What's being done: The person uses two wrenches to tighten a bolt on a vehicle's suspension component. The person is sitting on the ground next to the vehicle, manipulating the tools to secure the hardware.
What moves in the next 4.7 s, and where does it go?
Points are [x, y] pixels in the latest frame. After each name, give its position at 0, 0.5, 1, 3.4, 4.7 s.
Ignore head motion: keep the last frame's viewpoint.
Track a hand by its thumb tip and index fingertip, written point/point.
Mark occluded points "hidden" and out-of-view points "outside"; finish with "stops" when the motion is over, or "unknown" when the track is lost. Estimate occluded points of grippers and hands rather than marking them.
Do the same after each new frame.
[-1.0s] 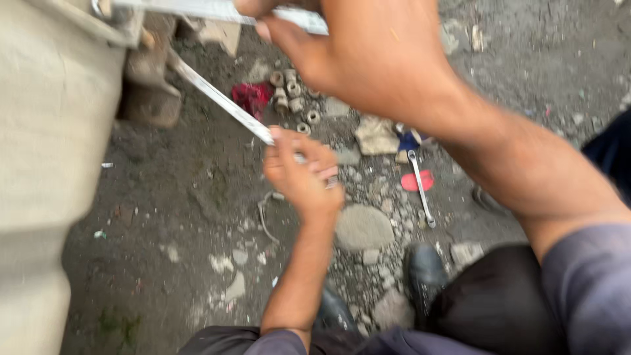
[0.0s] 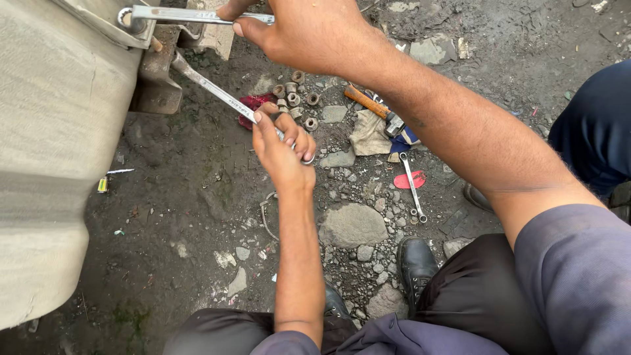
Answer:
long silver ring wrench: [242, 108] [230, 125] [251, 115] [260, 110] [228, 125]
silver offset ring wrench: [196, 16] [204, 18] [212, 20] [225, 15] [208, 13]
left hand: [254, 114]/[277, 109] [238, 135]/[256, 134] [276, 124]/[288, 127] [282, 115]/[301, 130] [233, 131]/[255, 146]

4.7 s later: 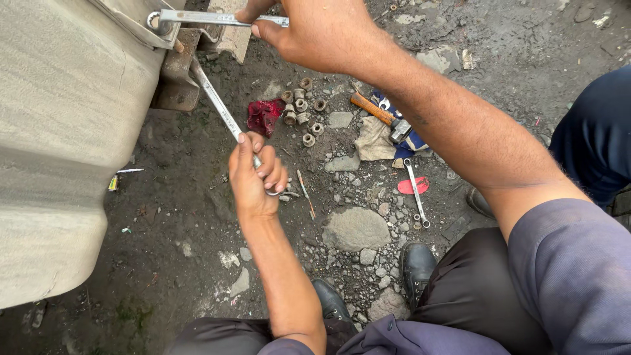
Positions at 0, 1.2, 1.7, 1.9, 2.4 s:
long silver ring wrench: [234, 127] [266, 74] [253, 111] [248, 116] [240, 132]
left hand: [238, 133]/[259, 148] [300, 69]/[310, 69] [266, 117]/[287, 124] [258, 124]/[277, 132] [246, 130]/[271, 142]

